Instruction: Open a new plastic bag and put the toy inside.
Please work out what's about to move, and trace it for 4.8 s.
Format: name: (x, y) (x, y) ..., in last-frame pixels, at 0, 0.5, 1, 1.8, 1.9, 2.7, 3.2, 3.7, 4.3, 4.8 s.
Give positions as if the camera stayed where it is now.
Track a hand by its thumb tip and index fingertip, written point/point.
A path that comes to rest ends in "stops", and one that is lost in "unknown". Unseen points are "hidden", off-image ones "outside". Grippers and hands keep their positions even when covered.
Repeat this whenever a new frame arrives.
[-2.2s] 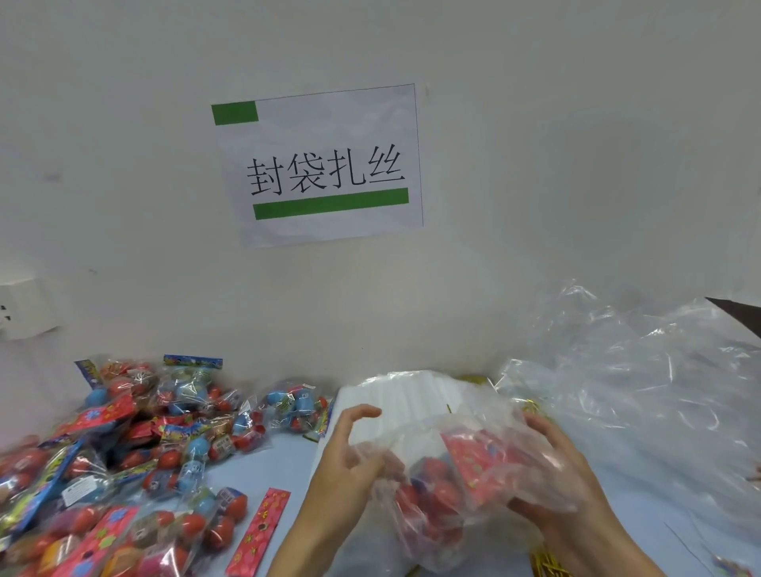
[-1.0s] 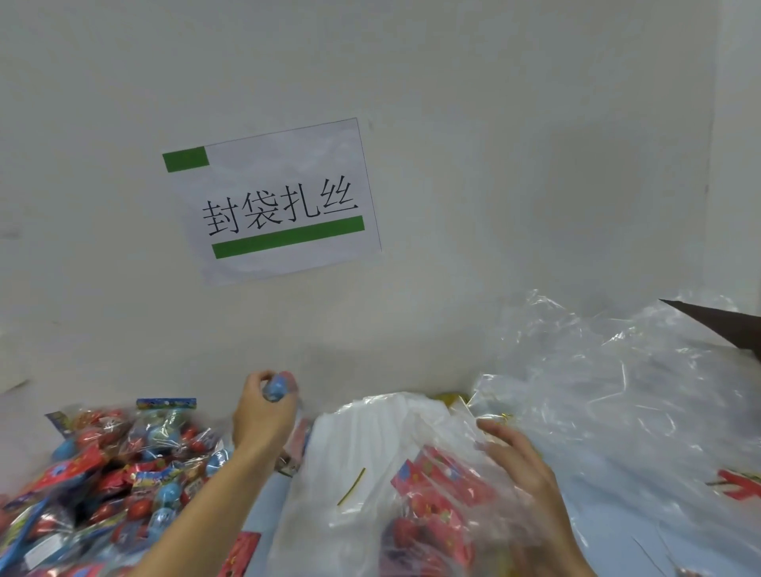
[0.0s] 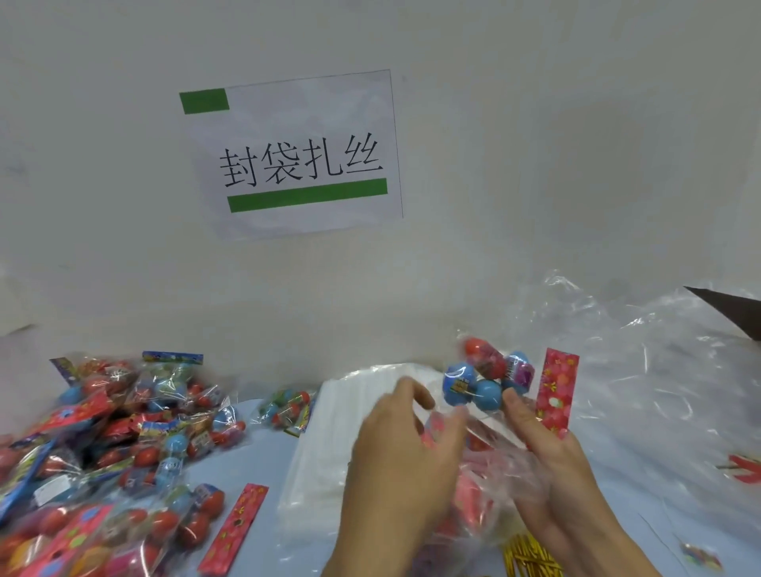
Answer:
clear plastic bag of toy packets: (470, 494) (448, 494) (432, 494) (434, 499) (438, 500) (420, 496) (425, 505) (447, 502) (456, 496) (453, 485)
toy egg packet with red header: (505, 381) (501, 396) (500, 399) (447, 460) (439, 458) (408, 498) (397, 534) (432, 510) (420, 510) (422, 502)
left hand: (473, 401)/(440, 403) (388, 447)/(406, 436) (370, 410)/(386, 421) (412, 403)/(428, 398) (407, 400)/(423, 395) (336, 388)/(354, 384) (311, 381)/(354, 382) (416, 487)/(414, 470) (283, 431)/(294, 413) (272, 413)/(287, 404)
right hand: (498, 398)/(478, 390) (492, 404)/(485, 392) (494, 413)/(508, 426) (402, 476)/(431, 498) (422, 451)/(431, 482) (479, 420)/(458, 413) (497, 422)/(473, 406) (509, 415)/(492, 402) (498, 415)/(488, 404) (499, 418)/(486, 405)

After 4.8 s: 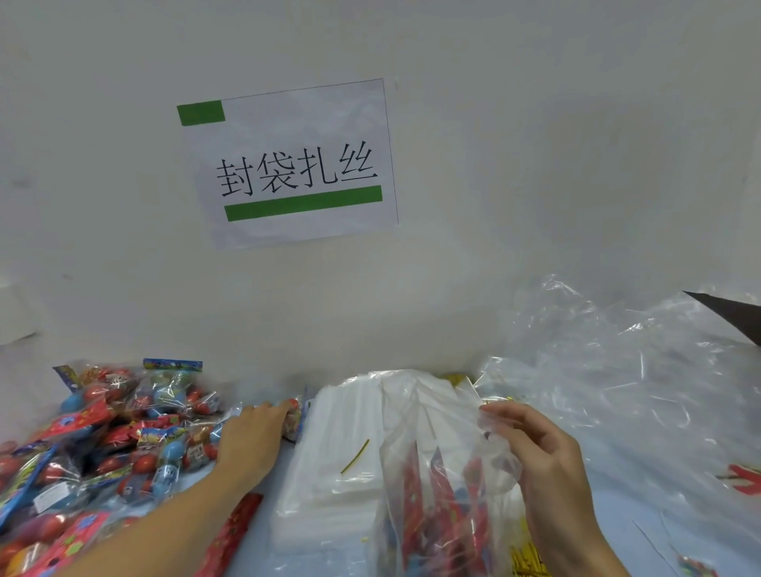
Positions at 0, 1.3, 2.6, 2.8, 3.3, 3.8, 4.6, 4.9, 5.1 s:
clear plastic bag of toy packets: (446, 494) (420, 479) (403, 541) (405, 544) (388, 530) (392, 547) (381, 552) (367, 528) (366, 519)
toy egg packet with blue header: (289, 416) (384, 303) (381, 443) (382, 422) (392, 447) (368, 484) (347, 537) (326, 528) (325, 523)
left hand: (269, 420)/(284, 410) (397, 332)/(402, 285) (360, 426)/(380, 365) (366, 438)/(390, 357) (350, 408)/(375, 343) (364, 405)/(384, 389) (364, 396)/(383, 384) (323, 383)/(334, 366) (287, 382)/(299, 370)
right hand: (491, 426)/(478, 413) (476, 264)/(422, 292) (406, 404)/(399, 408) (400, 366)/(416, 399) (406, 406)/(429, 435) (368, 431)/(391, 440) (386, 462)/(410, 496) (386, 417)/(367, 440) (442, 386)/(444, 377)

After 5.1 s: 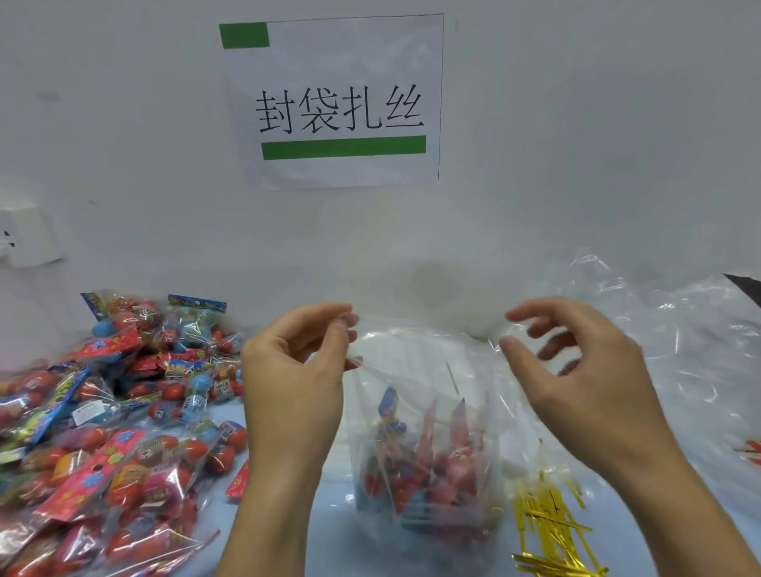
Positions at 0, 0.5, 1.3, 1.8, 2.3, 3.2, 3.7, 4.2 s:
clear plastic bag of toy packets: (428, 446) (429, 406) (422, 441) (436, 466) (445, 482) (443, 513) (425, 514) (427, 498)
toy egg packet with blue header: (390, 446) (389, 400) (381, 428) (391, 464) (410, 500) (406, 511) hidden hidden
left hand: (340, 319)/(356, 307) (348, 335)/(356, 361) (349, 338)/(372, 369) (372, 329)/(370, 351) (410, 362)/(422, 356) (405, 372)/(419, 349) (388, 355)/(400, 342) (390, 355)/(406, 344)
right hand: (496, 336)/(499, 327) (504, 336)/(503, 339) (505, 336)/(510, 310) (517, 335)/(515, 317) (513, 292)/(491, 295) (435, 444)/(431, 461) (391, 465)/(403, 467) (393, 432)/(404, 447)

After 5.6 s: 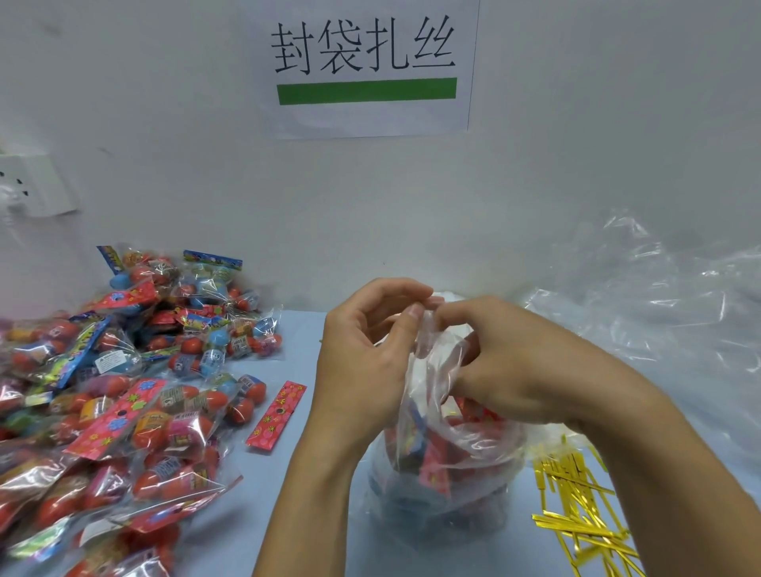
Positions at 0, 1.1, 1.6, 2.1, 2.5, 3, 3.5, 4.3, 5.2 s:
clear plastic bag of toy packets: (446, 446) (449, 446) (458, 444) (449, 441) (442, 446) (439, 447) (441, 458) (437, 433) (469, 427)
toy egg packet with blue header: hidden hidden hidden hidden hidden hidden hidden (398, 438) (430, 453)
left hand: (417, 309)/(433, 299) (423, 308)/(438, 298) (440, 308)/(458, 298) (425, 306)/(443, 298) (406, 302)/(420, 294) (408, 305)/(421, 296) (415, 301)/(429, 294) (370, 288)/(382, 281) (463, 305)/(454, 279)
right hand: (454, 374)/(413, 344) (490, 370)/(467, 366) (529, 375)/(497, 381) (496, 373)/(494, 386) (413, 380)/(475, 403) (428, 361)/(442, 374) (422, 394)/(425, 399) (447, 334)/(430, 339) (484, 332)/(547, 312)

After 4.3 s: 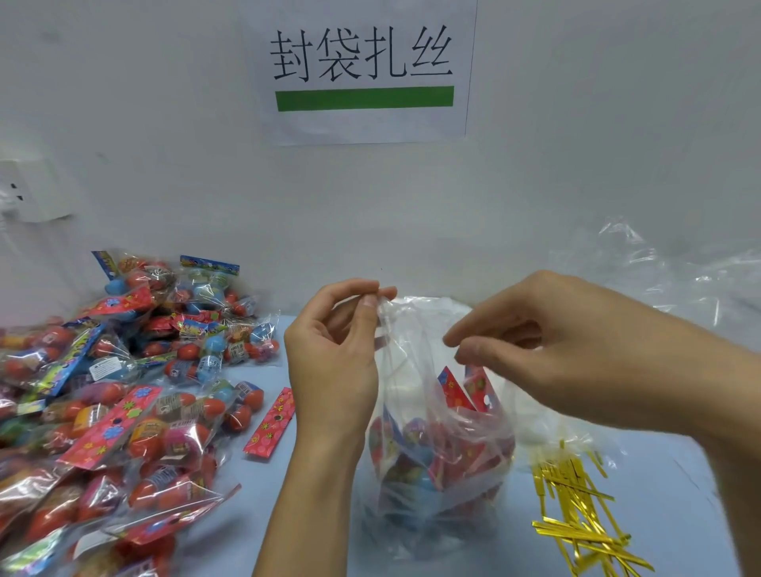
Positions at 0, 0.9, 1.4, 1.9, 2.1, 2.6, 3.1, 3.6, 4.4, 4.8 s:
clear plastic bag of toy packets: (438, 440) (471, 435) (438, 425) (471, 422) (474, 420) (476, 426) (403, 408) (423, 413) (429, 445) (435, 459)
toy egg packet with blue header: (398, 446) (433, 461) (390, 435) (428, 462) (431, 463) (425, 471) hidden hidden hidden hidden
left hand: (369, 295)/(382, 288) (465, 314)/(454, 287) (429, 321)/(423, 326) (373, 307)/(378, 314) (384, 300)/(393, 305) (454, 425)/(444, 333) (364, 311)/(400, 318) (408, 323)/(442, 317) (455, 315)/(461, 334) (471, 342)/(482, 346)
right hand: (447, 342)/(431, 346) (484, 340)/(547, 320) (524, 359)/(492, 327) (569, 254)/(545, 280) (533, 251)/(515, 252) (523, 293)/(514, 310) (540, 396)/(477, 332) (381, 420)/(381, 403) (388, 424)/(405, 451) (410, 412)/(424, 442)

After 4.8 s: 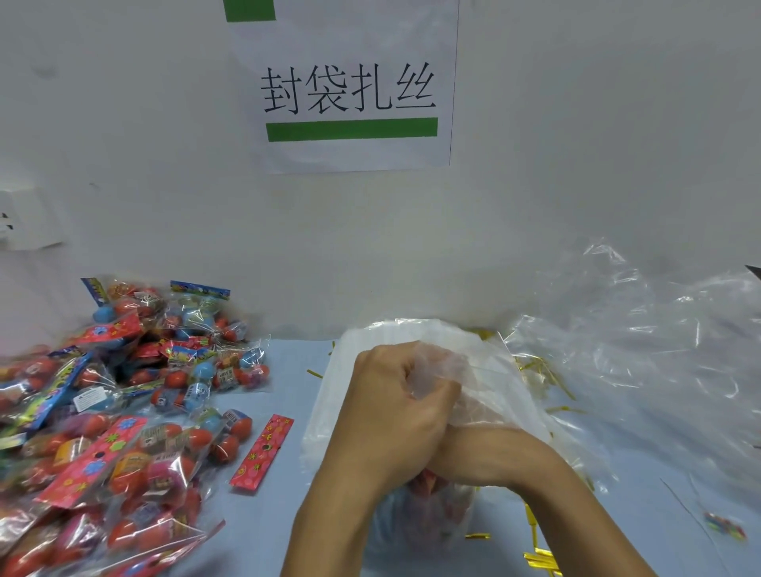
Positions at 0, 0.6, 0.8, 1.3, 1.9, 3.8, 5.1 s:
clear plastic bag of toy packets: (422, 490) (437, 486) (446, 439) (444, 375) (443, 417) (440, 411) (450, 380)
left hand: (455, 370)/(467, 373) (476, 376)/(470, 350) (449, 358)/(411, 308) (460, 354)/(415, 312) (428, 347)/(456, 364) (415, 330)/(458, 357) (420, 316)/(454, 328)
right hand: (398, 440)/(411, 473) (423, 424)/(421, 457) (438, 377)/(410, 371) (459, 332)/(442, 315) (454, 358)/(421, 341) (444, 323)/(418, 336) (447, 295)/(421, 311)

